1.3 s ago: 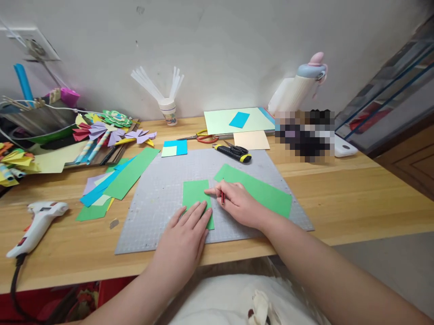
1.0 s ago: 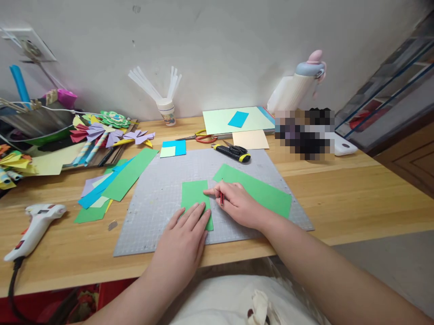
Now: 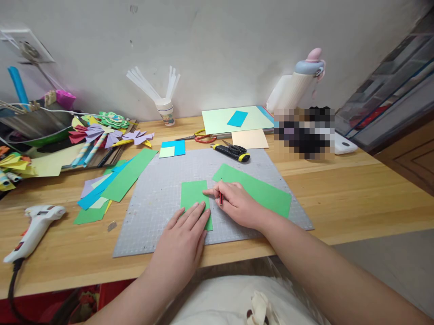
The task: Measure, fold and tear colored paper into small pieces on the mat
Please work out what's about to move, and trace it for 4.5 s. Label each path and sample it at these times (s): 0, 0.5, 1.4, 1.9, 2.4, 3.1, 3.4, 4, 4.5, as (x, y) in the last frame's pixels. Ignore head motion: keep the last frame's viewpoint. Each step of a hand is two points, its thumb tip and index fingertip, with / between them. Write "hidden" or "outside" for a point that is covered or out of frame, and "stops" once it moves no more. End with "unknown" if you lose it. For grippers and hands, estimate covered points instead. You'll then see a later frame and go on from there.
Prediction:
red and black pencil: (221, 197) (221, 197) (220, 207) stops
left hand: (205, 231)/(213, 213) (204, 231)/(212, 213) (203, 246)/(208, 234) (174, 248)/(173, 254) (178, 246)/(192, 238) (195, 250)/(207, 235) (201, 250)/(213, 235) (186, 236)/(207, 234) (174, 241)/(191, 236)
right hand: (221, 199)/(220, 203) (220, 199)/(220, 202) (219, 209)/(212, 210) (219, 209)/(218, 211) (219, 209)/(219, 212) (219, 208)/(215, 211) (219, 210)/(216, 211) (219, 209)/(212, 210) (220, 210)/(216, 212)

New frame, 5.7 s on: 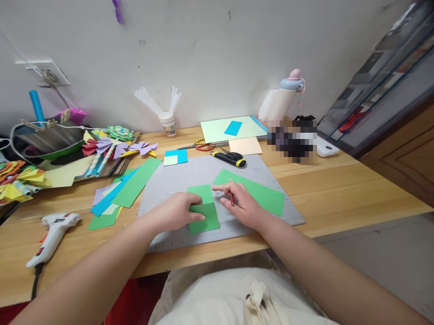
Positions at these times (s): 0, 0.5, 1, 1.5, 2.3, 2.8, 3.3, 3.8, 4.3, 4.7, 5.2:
red and black pencil: (232, 196) (244, 194) (241, 200) (241, 203) (242, 204) (248, 210) (247, 216) (259, 216) (259, 216) (258, 215) (218, 213)
wide green paper strip: (203, 209) (199, 207) (214, 217) (215, 218) (216, 220) (215, 218) (221, 223) (228, 220) (228, 220) (227, 219) (190, 228)
small green paper square: hidden hidden hidden hidden hidden hidden (182, 218) (181, 218) (183, 209) (178, 178) (179, 181)
left hand: (206, 218)/(198, 214) (174, 201)/(172, 195) (186, 216)/(193, 210) (186, 218)/(196, 204) (185, 219)/(195, 204) (191, 239)/(193, 213) (194, 244)/(193, 214) (179, 215)/(175, 203) (182, 204)/(183, 195) (180, 174)/(180, 163) (134, 269)/(141, 256)
right hand: (222, 200)/(224, 198) (229, 199)/(240, 197) (234, 202)/(238, 201) (240, 205)/(239, 206) (242, 208)/(240, 207) (239, 210)/(246, 213) (245, 217)/(246, 217) (248, 214)/(257, 220) (248, 213)/(257, 220) (248, 213)/(256, 221) (208, 214)/(216, 218)

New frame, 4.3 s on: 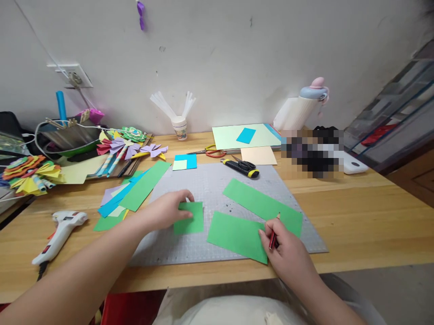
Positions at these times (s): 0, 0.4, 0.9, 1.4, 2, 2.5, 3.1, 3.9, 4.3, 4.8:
red and black pencil: (273, 237) (273, 235) (228, 228) (201, 232) stops
wide green paper strip: (237, 236) (237, 235) (195, 241) (167, 244) (171, 244) (170, 244) (165, 243) (164, 241) (170, 243) (170, 243)
small green paper square: (189, 218) (187, 184) stops
left hand: (190, 213)/(191, 203) (189, 181)/(189, 168) (135, 280)/(143, 266) (128, 285)/(137, 267) (127, 285)/(139, 265) (130, 286)/(139, 263) (139, 267)/(141, 272) (137, 262)/(139, 270) (126, 274)/(135, 262) (131, 281)/(136, 262)
right hand: (261, 231)/(271, 241) (261, 231)/(271, 242) (217, 228)/(226, 234) (189, 231)/(199, 240) stops

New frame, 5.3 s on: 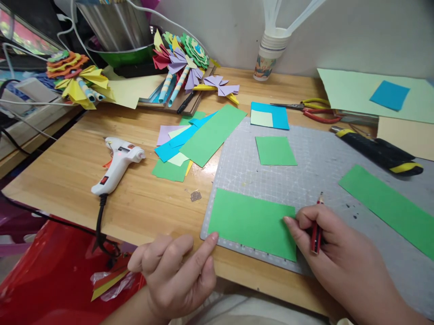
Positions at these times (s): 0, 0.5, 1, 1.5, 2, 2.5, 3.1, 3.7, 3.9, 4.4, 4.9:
red and black pencil: (317, 227) (317, 228) (317, 229) (315, 228) (313, 226) (308, 225) (303, 246) (295, 264) (295, 264) (297, 260) (294, 262)
left hand: (204, 253)/(213, 237) (203, 248)/(214, 236) (203, 250)/(215, 237) (221, 245)/(217, 251) (221, 234)/(214, 250) (230, 226)/(232, 226) (230, 230)/(246, 230) (231, 228)/(245, 229) (231, 228)/(246, 229) (231, 228)/(245, 229) (228, 231)/(246, 226)
right hand: (290, 223)/(307, 239) (287, 223)/(305, 237) (286, 225)/(303, 238) (287, 224)/(306, 240) (289, 223)/(301, 235) (291, 226)/(294, 238) (282, 238)/(269, 249) (272, 256)/(280, 264) (274, 257)/(283, 267) (276, 254)/(281, 263) (272, 256)/(282, 266)

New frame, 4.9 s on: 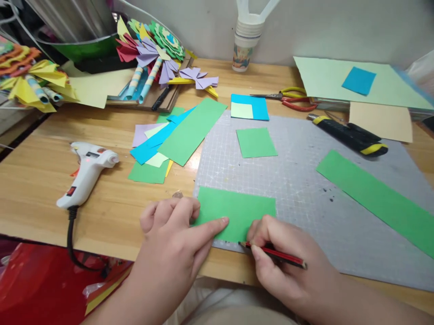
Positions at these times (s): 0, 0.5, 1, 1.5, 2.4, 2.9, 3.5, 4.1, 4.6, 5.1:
red and black pencil: (275, 254) (324, 234) (427, 265) (408, 256) (359, 262) (349, 257) (344, 260) (340, 261) (348, 260) (340, 260)
wide green paper strip: (235, 216) (236, 218) (270, 218) (370, 228) (336, 212) (322, 210) (319, 210) stops
left hand: (211, 230)/(229, 223) (208, 216)/(206, 193) (245, 211)/(230, 206) (322, 242)/(318, 249) (301, 203)/(291, 199) (295, 197)/(290, 196) (289, 188)/(285, 191) (290, 187)/(284, 188) stops
right hand: (255, 250)/(263, 259) (298, 219)/(304, 233) (392, 255)/(376, 236) (381, 270)/(403, 277) (362, 280)/(357, 285) (352, 277)/(341, 278) (347, 275)/(331, 276) (347, 277)/(327, 277) (356, 282)/(345, 286) (345, 276)/(323, 273)

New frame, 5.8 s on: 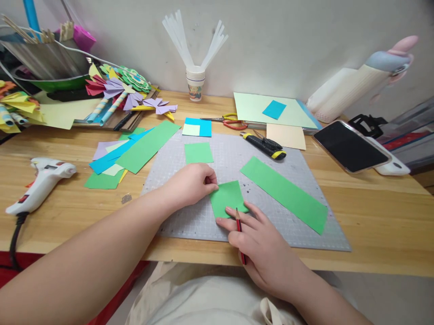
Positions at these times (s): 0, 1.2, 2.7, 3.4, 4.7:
red and black pencil: (241, 237) (241, 237) (245, 243) (271, 229) (271, 218)
left hand: (216, 187)/(213, 188) (216, 187)/(213, 188) (221, 207)/(215, 197) (223, 211)/(222, 207) (212, 227)/(226, 224)
right hand: (245, 247)/(228, 248) (244, 246)/(229, 248) (250, 254)/(232, 247) (268, 235)/(255, 230) (269, 237)/(265, 228)

